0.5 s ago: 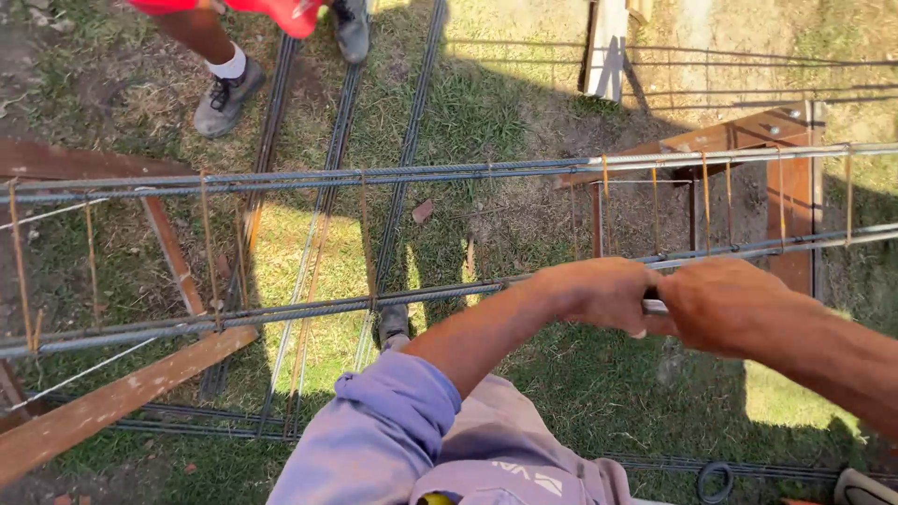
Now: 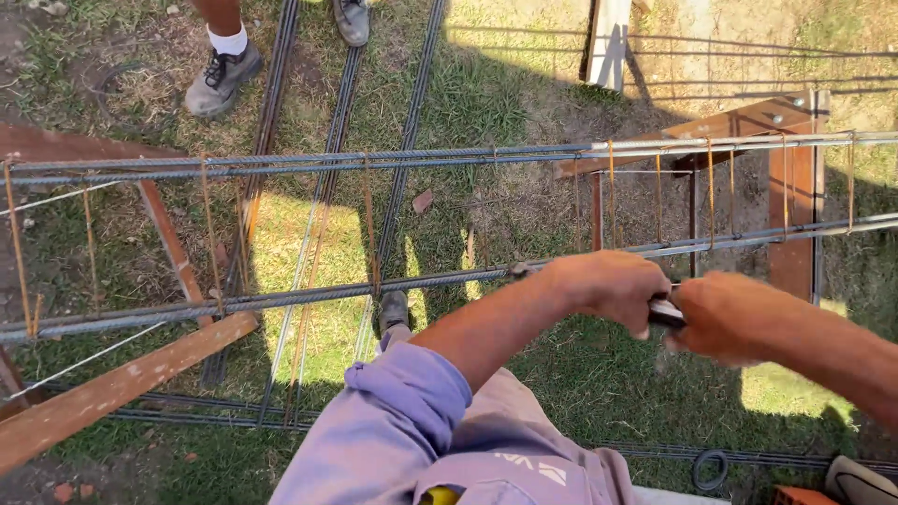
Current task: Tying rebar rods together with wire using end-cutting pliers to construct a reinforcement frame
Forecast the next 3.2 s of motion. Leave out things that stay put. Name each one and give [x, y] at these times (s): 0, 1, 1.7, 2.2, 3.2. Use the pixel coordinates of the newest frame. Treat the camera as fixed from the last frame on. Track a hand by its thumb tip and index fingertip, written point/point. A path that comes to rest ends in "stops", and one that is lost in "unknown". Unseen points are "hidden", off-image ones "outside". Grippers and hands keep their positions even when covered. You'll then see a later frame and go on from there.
steel end-cutting pliers: [659, 310] [743, 316] outside [716, 396] [704, 443]
small bundle of tie wire: hidden [753, 373] [628, 431] [644, 453] outside
left hand: [639, 336]/[650, 317] [777, 380]/[748, 358] [651, 392]/[633, 405] [670, 420]/[669, 412] outside
right hand: [668, 345]/[693, 341] [727, 406]/[688, 436] outside [705, 355]/[679, 348] [677, 461]/[689, 467]

